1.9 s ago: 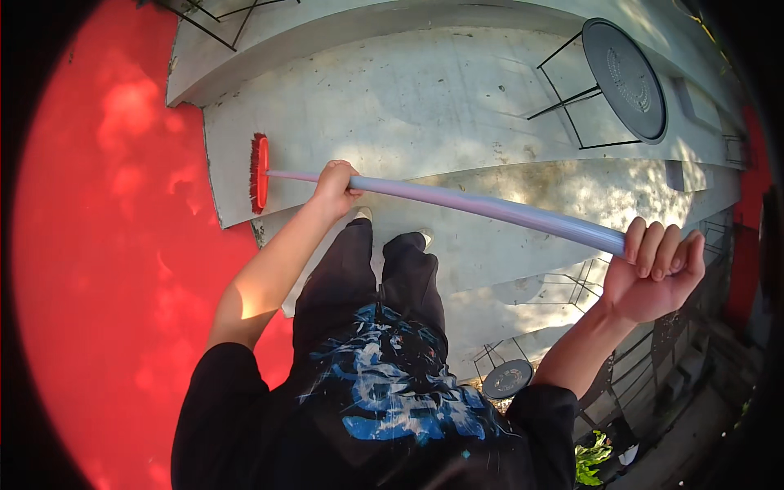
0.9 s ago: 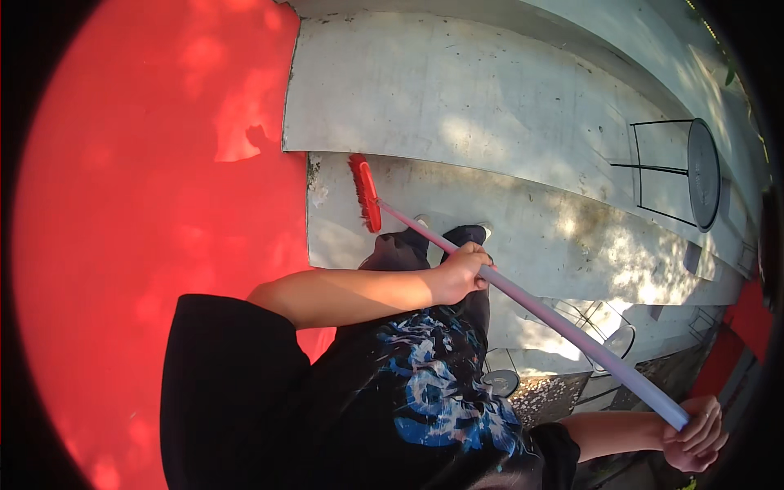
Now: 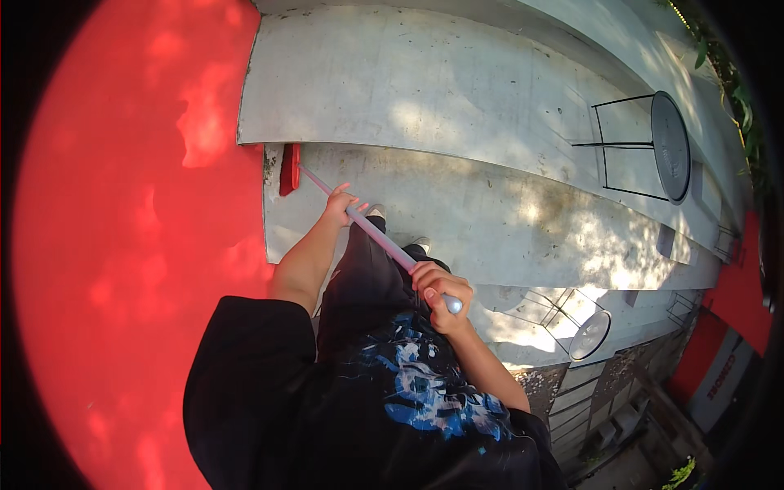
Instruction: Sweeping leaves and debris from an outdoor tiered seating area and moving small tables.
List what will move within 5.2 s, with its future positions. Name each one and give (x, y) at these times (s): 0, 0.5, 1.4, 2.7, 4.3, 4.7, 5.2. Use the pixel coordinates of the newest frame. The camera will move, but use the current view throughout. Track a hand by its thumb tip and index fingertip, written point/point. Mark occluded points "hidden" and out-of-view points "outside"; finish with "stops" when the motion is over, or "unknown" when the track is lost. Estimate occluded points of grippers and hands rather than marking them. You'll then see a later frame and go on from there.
red broom with lavender handle: (364, 224) (481, 262) (334, 251) (509, 293) (519, 298) (378, 279) (480, 312)
left hand: (353, 200)/(348, 183) (465, 241)/(470, 219) (325, 231)/(324, 216) (492, 264)/(498, 256) (547, 304)/(540, 298) (351, 248)/(343, 245) (488, 310)/(483, 303)
right hand: (429, 290)/(429, 299) (561, 368)/(554, 372) (399, 304)/(404, 313) (583, 410)/(562, 406) (661, 417)/(650, 412) (492, 311)/(479, 314) unknown

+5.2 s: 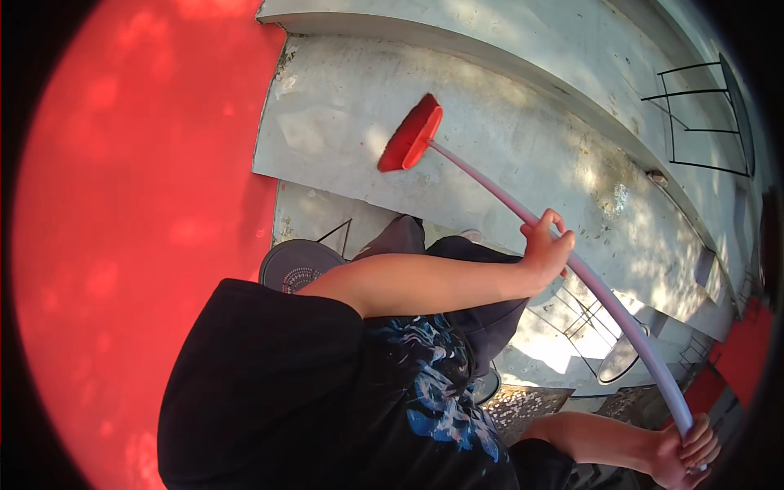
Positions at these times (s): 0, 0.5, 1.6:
red broom with lavender handle: (557, 247) (484, 209) (574, 290)
left hand: (574, 245)/(566, 232) (451, 173)/(433, 155) (556, 251)/(554, 238)

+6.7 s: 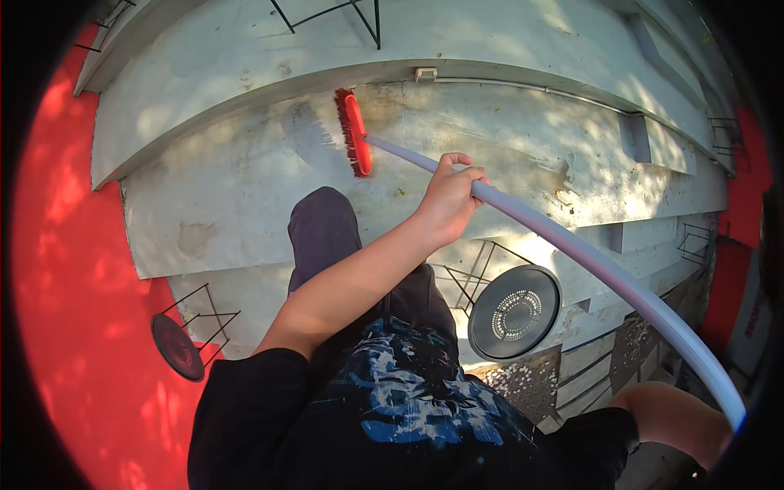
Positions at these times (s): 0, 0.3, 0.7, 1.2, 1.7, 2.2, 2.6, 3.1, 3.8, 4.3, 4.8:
red broom with lavender handle: (496, 198) (282, 153) (165, 144) (474, 214) (540, 225) (573, 126) (575, 19) outside hidden hidden hidden
round dark metal side table: (331, 12) (331, 12) (331, 12) (331, 12) outside outside outside outside outside stops
left hand: (482, 173)/(469, 161) (322, 149)/(310, 141) (257, 160)/(246, 147) (491, 249)/(484, 231) outside outside (181, 12)/(185, 6) outside/(180, 2) unknown

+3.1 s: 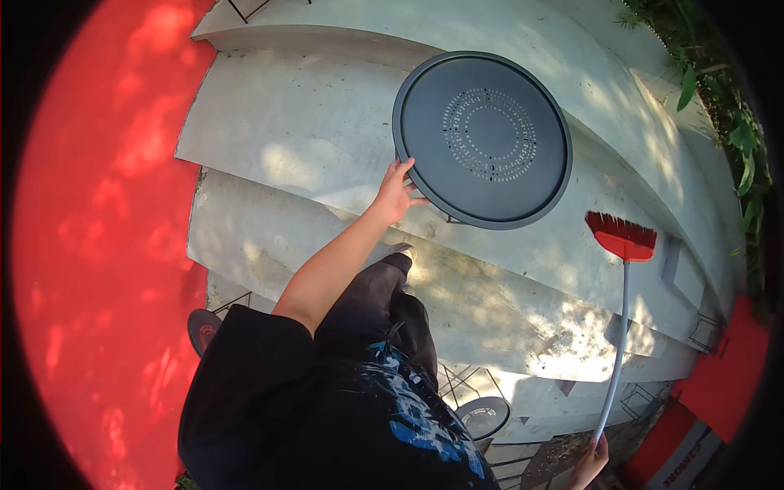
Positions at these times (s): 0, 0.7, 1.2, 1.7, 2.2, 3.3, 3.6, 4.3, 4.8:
red broom with lavender handle: (622, 337) outside (241, 34) outside (309, 6) (275, 57) (276, 52) outside outside
round dark metal side table: (251, 7) (251, 7) (251, 7) outside outside (178, 93) (185, 91) (168, 97) (168, 97)
left hand: (413, 162)/(414, 161) (302, 35)/outside outside outside (151, 9)/(155, 4) (145, 143)/(149, 132) (153, 140)/(156, 131) (175, 81)/(177, 85) outside

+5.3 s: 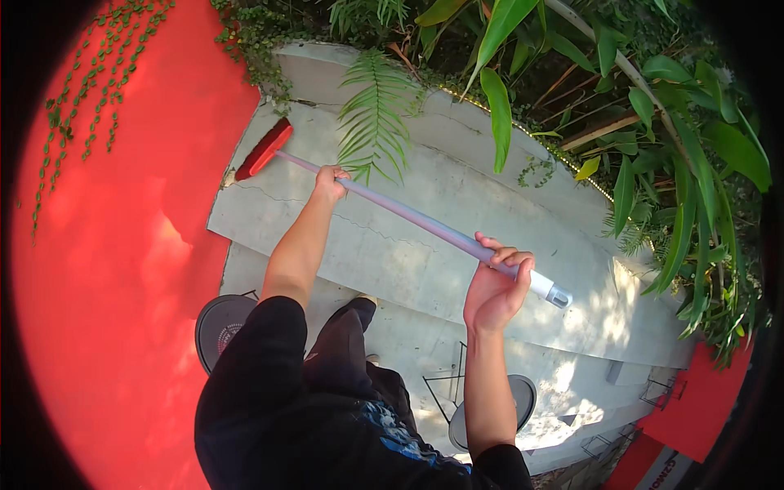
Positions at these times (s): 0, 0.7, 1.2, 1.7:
red broom with lavender handle: (386, 203) (564, 359) (545, 365) (586, 408)
left hand: (334, 165)/(331, 168) (546, 319)/(542, 318) (498, 278)/(493, 279) (568, 364)/(565, 361)
right hand: (538, 266)/(511, 260) outside (603, 463)/(599, 452) outside

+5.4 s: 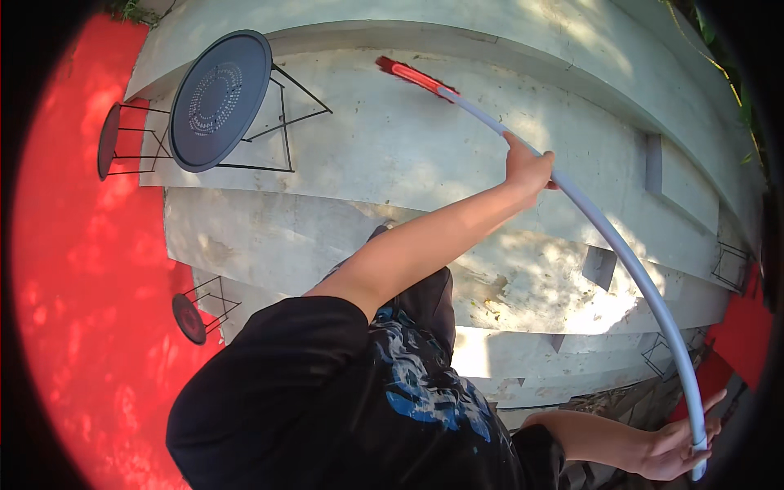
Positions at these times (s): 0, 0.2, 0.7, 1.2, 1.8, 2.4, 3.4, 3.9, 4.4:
red broom with lavender handle: (570, 187) (529, 139) (502, 114) (576, 163) (586, 179) (644, 341) (572, 292) (628, 340) (663, 352)
left hand: (550, 157)/(505, 135) (471, 103)/(438, 85) (460, 102)/(457, 97) (526, 152)/(521, 137) (522, 124)/(524, 122) (626, 315)/(628, 310) (515, 226)/(515, 221) (625, 315)/(627, 310) (636, 297)/(635, 286)
right hand: (709, 444)/(703, 446) (717, 305)/(709, 301) (721, 216)/(695, 218) unknown

